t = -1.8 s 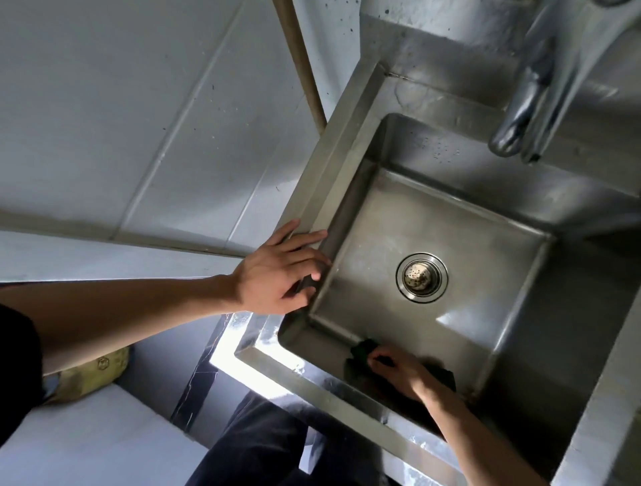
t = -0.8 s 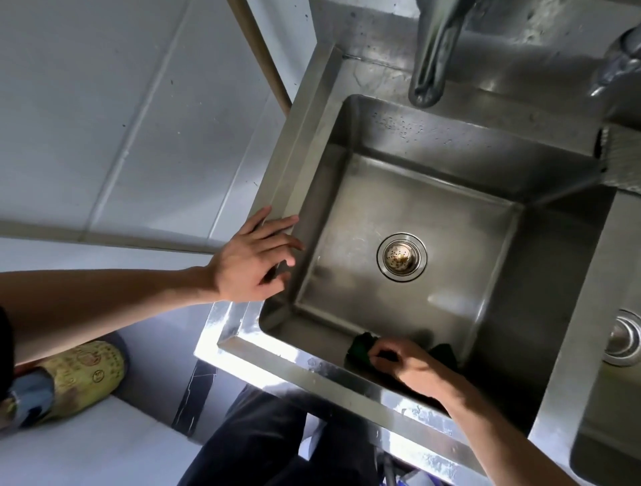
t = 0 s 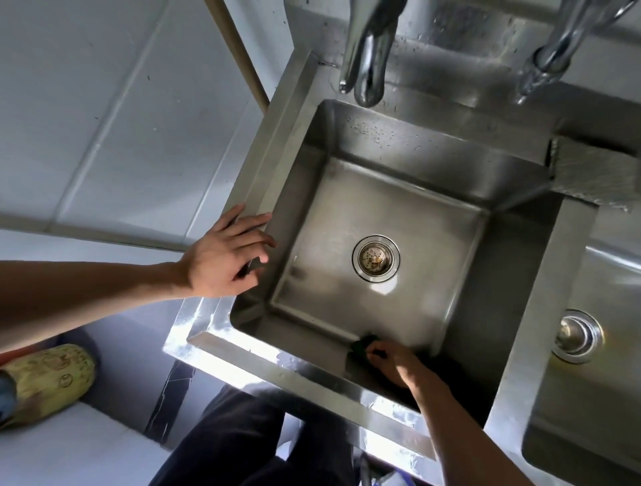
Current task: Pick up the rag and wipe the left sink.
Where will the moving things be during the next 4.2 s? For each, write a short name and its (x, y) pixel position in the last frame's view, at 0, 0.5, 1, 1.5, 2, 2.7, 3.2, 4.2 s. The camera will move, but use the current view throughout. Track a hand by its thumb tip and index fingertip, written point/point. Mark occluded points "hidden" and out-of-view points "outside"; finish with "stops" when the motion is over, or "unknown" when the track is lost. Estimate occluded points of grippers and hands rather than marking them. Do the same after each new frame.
green cleaning rag: (365, 349) (360, 343) (367, 356) (371, 351) (379, 350) (388, 380) (433, 375) (437, 366)
left hand: (257, 265)/(258, 260) (258, 265)/(258, 260) (257, 266)/(258, 261) (257, 266)/(258, 261) (257, 265)/(258, 261) (435, 360)/(439, 370) (436, 383)/(425, 367) (440, 383)/(418, 370)
right hand: (366, 358)/(359, 360) (364, 350)/(360, 344) (374, 369)/(366, 367) (376, 363)/(373, 352) (384, 357)/(378, 352) (391, 396)/(378, 375) (493, 352)/(533, 315) (502, 351)/(539, 314)

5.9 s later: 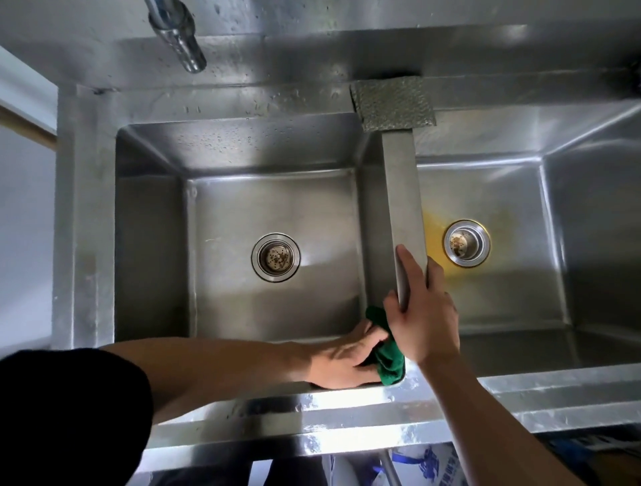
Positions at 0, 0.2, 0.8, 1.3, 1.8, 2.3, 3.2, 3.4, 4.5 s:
green cleaning rag: hidden (375, 326) (372, 291) (371, 284) (372, 271) (369, 261) (367, 233) (371, 240) (366, 215)
right hand: (389, 295)/(401, 247) (388, 295)/(401, 247) (387, 294)/(399, 246) (390, 284)/(399, 247) stops

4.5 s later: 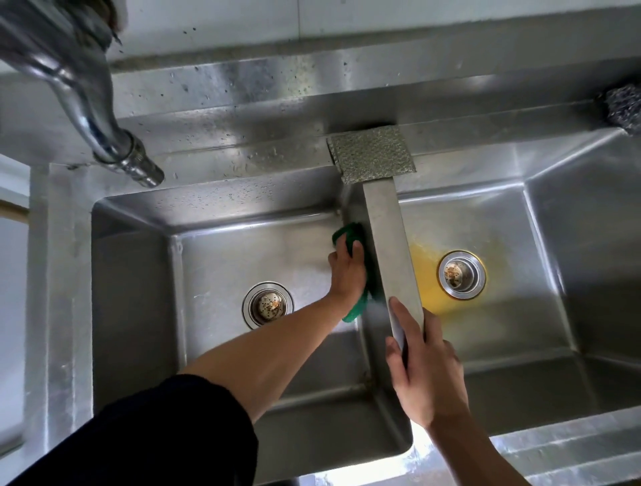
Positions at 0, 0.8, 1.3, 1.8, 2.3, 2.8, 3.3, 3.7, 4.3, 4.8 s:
green cleaning rag: (356, 261) (344, 234) (350, 248) (361, 270) (276, 241) (172, 219) (324, 194) (200, 218) (311, 205) (188, 237)
left hand: (356, 242)/(350, 229) (346, 214)/(338, 206) (353, 239)/(351, 230) (362, 273)/(359, 256) (256, 221)/(249, 211) (170, 209)/(150, 209) (323, 187)/(304, 180) (219, 228)/(203, 217) (325, 205)/(312, 200) (193, 234)/(178, 232)
right hand: (389, 340)/(392, 299) (387, 340)/(391, 299) (388, 341)/(391, 300) (386, 342)/(391, 300) (385, 342)/(391, 300) (371, 301)/(387, 253) stops

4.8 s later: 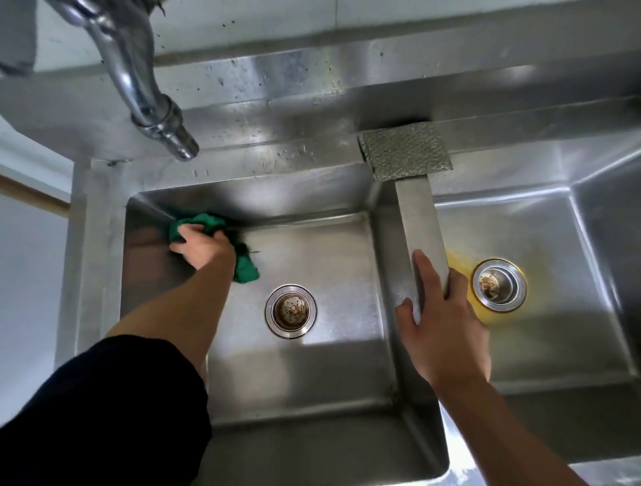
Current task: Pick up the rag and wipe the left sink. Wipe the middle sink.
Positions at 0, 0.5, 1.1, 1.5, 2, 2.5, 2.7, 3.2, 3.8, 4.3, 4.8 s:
green cleaning rag: (215, 236) (344, 217) (341, 278) (398, 363) outside outside (613, 324) (560, 319) (551, 287) (528, 237) (520, 221)
left hand: (219, 233)/(205, 231) (358, 230)/(345, 221) (349, 267)/(335, 244) (391, 359)/(411, 303) outside (574, 346)/(547, 326) (490, 342)/(470, 324) (475, 330)/(464, 322) (469, 329)/(457, 320) (467, 327)/(460, 320) (465, 330)/(463, 318)
right hand: (404, 304)/(420, 253) (407, 304)/(421, 253) (404, 308)/(427, 261) (450, 328)/(410, 293) outside outside (621, 353)/(616, 309) (565, 343)/(563, 302) (561, 312)/(537, 280) (524, 258)/(514, 227) (511, 233)/(514, 204)

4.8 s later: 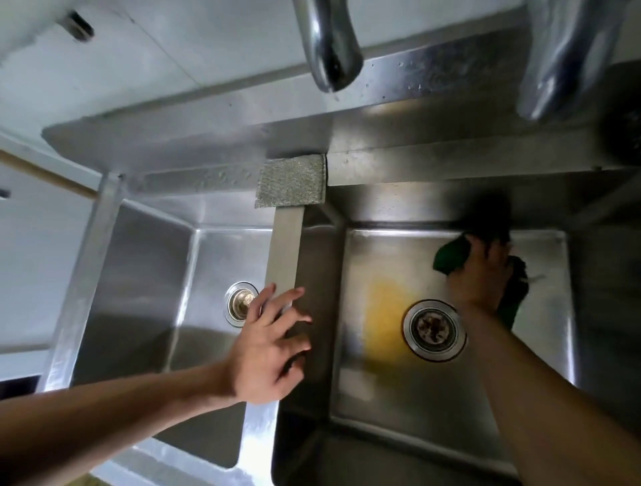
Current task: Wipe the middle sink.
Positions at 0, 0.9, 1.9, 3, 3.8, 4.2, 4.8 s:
green cleaning rag: (476, 263) (504, 315) (519, 366) (487, 401) (440, 383) (463, 395) (396, 372)
right hand: (462, 275)/(473, 242) (505, 356)/(495, 313) (512, 413)/(513, 367) (470, 460)/(456, 389) (425, 427)/(400, 394) (457, 453)/(418, 408) (377, 405)/(352, 369)

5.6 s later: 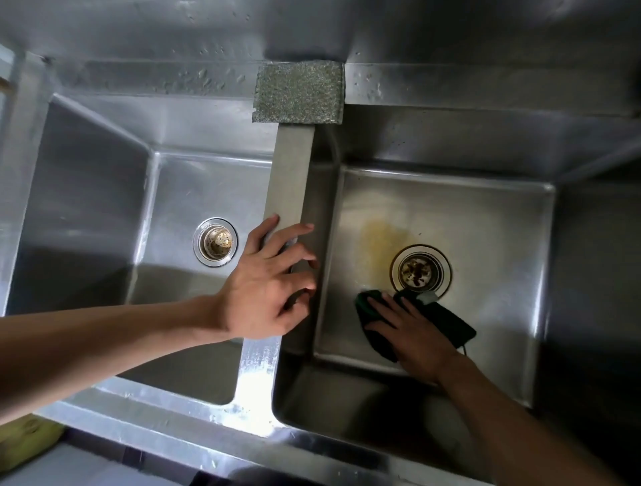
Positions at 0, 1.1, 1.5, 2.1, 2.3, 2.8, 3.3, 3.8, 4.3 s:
green cleaning rag: (407, 321) (391, 294) (380, 303) (381, 250) (420, 208) (485, 219) (510, 218) (511, 223) (426, 218)
right hand: (394, 349)/(365, 323) (374, 319)/(350, 290) (363, 333)/(343, 308) (374, 268)/(351, 243) (405, 227)/(400, 192) (469, 231)/(481, 201) (496, 228)/(514, 200) (497, 240)/(511, 213) (407, 231)/(408, 201)

